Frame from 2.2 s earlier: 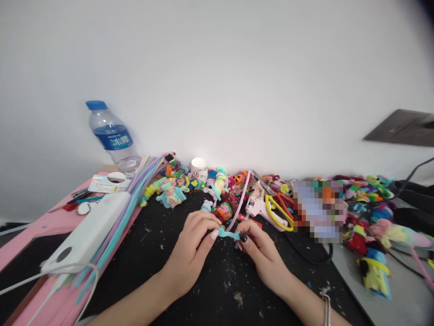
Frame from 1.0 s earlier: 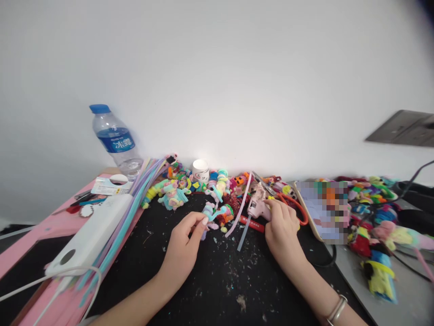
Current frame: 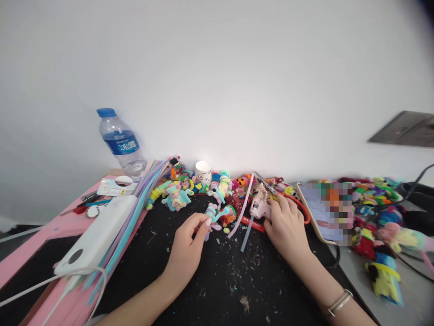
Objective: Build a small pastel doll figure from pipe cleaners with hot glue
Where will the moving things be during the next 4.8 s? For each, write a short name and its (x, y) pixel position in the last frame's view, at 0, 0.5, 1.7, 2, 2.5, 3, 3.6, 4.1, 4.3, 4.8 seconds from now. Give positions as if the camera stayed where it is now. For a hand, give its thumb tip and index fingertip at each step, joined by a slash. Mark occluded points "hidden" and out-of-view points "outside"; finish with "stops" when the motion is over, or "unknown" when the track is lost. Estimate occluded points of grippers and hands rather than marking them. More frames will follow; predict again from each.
pink hot glue gun: (261, 206) (278, 209) (257, 235) (258, 235) (256, 234) (253, 234) (256, 237) (256, 237) (255, 234) (254, 232)
right hand: (271, 215)/(269, 203) (273, 215)/(274, 203) (249, 245)/(251, 252) (249, 246)/(250, 250) (250, 243)/(250, 249) (250, 243)/(252, 245) (251, 248)/(249, 246) (250, 247)/(251, 248) (250, 244)/(249, 242) (250, 243)/(258, 249)

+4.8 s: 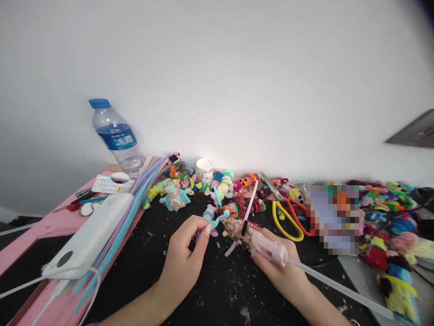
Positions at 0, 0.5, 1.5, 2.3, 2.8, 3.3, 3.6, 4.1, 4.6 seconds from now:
pink hot glue gun: (259, 241) (261, 241) (263, 237) (264, 234) (261, 246) (260, 246) (259, 251) (258, 247) (259, 242)
right hand: (252, 249)/(261, 257) (253, 248)/(263, 257) (255, 244)/(256, 244) (256, 241)/(262, 249) (252, 253)/(257, 256) (253, 256)/(257, 259) (251, 256)/(258, 261) (251, 254)/(257, 259) (253, 250)/(260, 257)

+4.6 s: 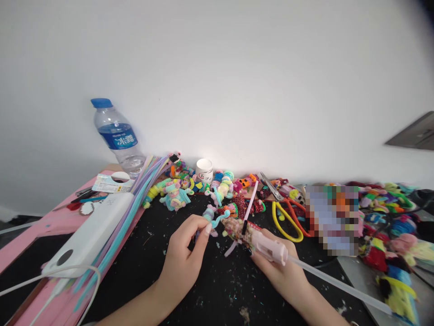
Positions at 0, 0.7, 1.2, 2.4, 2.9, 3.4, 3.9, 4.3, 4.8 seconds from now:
short light-blue pipe cleaner piece: (220, 218) (221, 218) (220, 218) (221, 219) (221, 218) (220, 219) (219, 217) (217, 215) (213, 212)
pink hot glue gun: (258, 242) (259, 248) (260, 240) (260, 248) (259, 248) (259, 240) (260, 237) (263, 235) (272, 216)
right hand: (253, 250)/(259, 257) (252, 255)/(257, 259) (254, 248)/(253, 250) (252, 256)/(257, 261) (251, 255)/(257, 261) (253, 249)/(249, 248) (254, 246)/(246, 230) (257, 245)/(254, 247) (268, 228)/(271, 211)

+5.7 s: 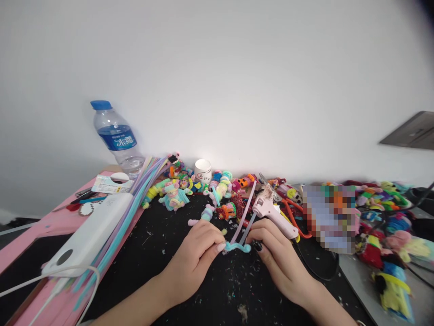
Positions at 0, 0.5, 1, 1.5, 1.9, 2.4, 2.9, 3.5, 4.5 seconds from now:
short light-blue pipe cleaner piece: (237, 246) (236, 250) (235, 253) (234, 254) (233, 253) (237, 247) (242, 234) (249, 226) (243, 234)
pastel pink, blue and purple pipe cleaner doll: (206, 216) (206, 216) (206, 216) (206, 216) (206, 216) (206, 216) (203, 219) (203, 210) (225, 235)
left hand: (220, 242)/(224, 255) (221, 241)/(226, 255) (220, 240)/(224, 252) (220, 240)/(224, 253) (219, 239)/(224, 253) (212, 229)/(218, 234) (202, 223)/(200, 207) (203, 217)/(199, 200) (227, 241)/(225, 232)
right hand: (259, 246)/(248, 246) (253, 250)/(248, 259) (251, 255)/(248, 263) (248, 255)/(247, 267) (247, 258)/(244, 267) (251, 248)/(251, 259) (255, 239)/(254, 248) (259, 233)/(257, 240) (251, 236)/(253, 244)

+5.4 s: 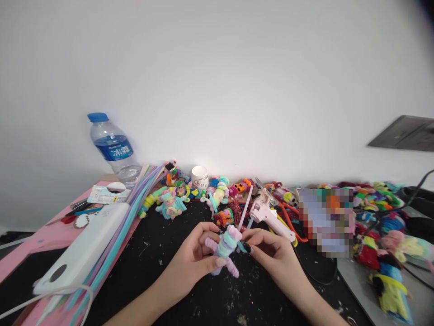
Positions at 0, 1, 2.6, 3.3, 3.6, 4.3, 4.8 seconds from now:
short light-blue pipe cleaner piece: (241, 245) (242, 248) (243, 242) (237, 237) (233, 236) (242, 248) (239, 248)
pastel pink, blue and purple pipe cleaner doll: (225, 249) (226, 250) (227, 241) (232, 255) (232, 254) (228, 248) (230, 253)
left hand: (226, 258)/(219, 234) (226, 259)/(221, 232) (221, 243)/(221, 225) (229, 260)/(226, 231) (229, 258)/(225, 227) (229, 246)/(228, 229) (230, 254)/(229, 232)

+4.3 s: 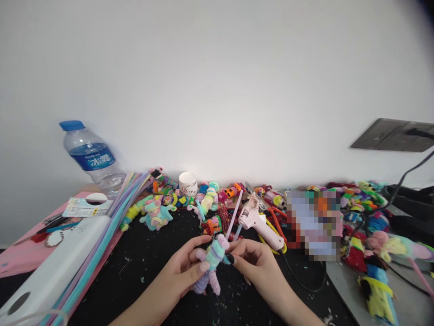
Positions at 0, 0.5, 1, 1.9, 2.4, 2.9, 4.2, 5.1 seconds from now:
short light-blue pipe cleaner piece: (226, 260) (223, 261) (219, 260) (215, 254) (214, 256) (214, 261) hidden hidden
pastel pink, blue and purple pipe cleaner doll: (212, 261) (214, 266) (215, 270) (212, 264) (213, 264) (215, 268) (215, 274) (215, 279)
left hand: (211, 259)/(214, 238) (213, 268)/(215, 242) (214, 275)/(217, 253) (214, 267)/(215, 256) (215, 269)/(214, 256) (218, 273)/(211, 268) (218, 277)/(209, 282) (218, 275)/(214, 280)
right hand: (228, 256)/(234, 264) (228, 261)/(233, 269) (227, 265)/(233, 271) (228, 261)/(226, 263) (228, 258)/(227, 267) (228, 262)/(225, 273) (224, 263)/(221, 274) (223, 265)/(223, 281)

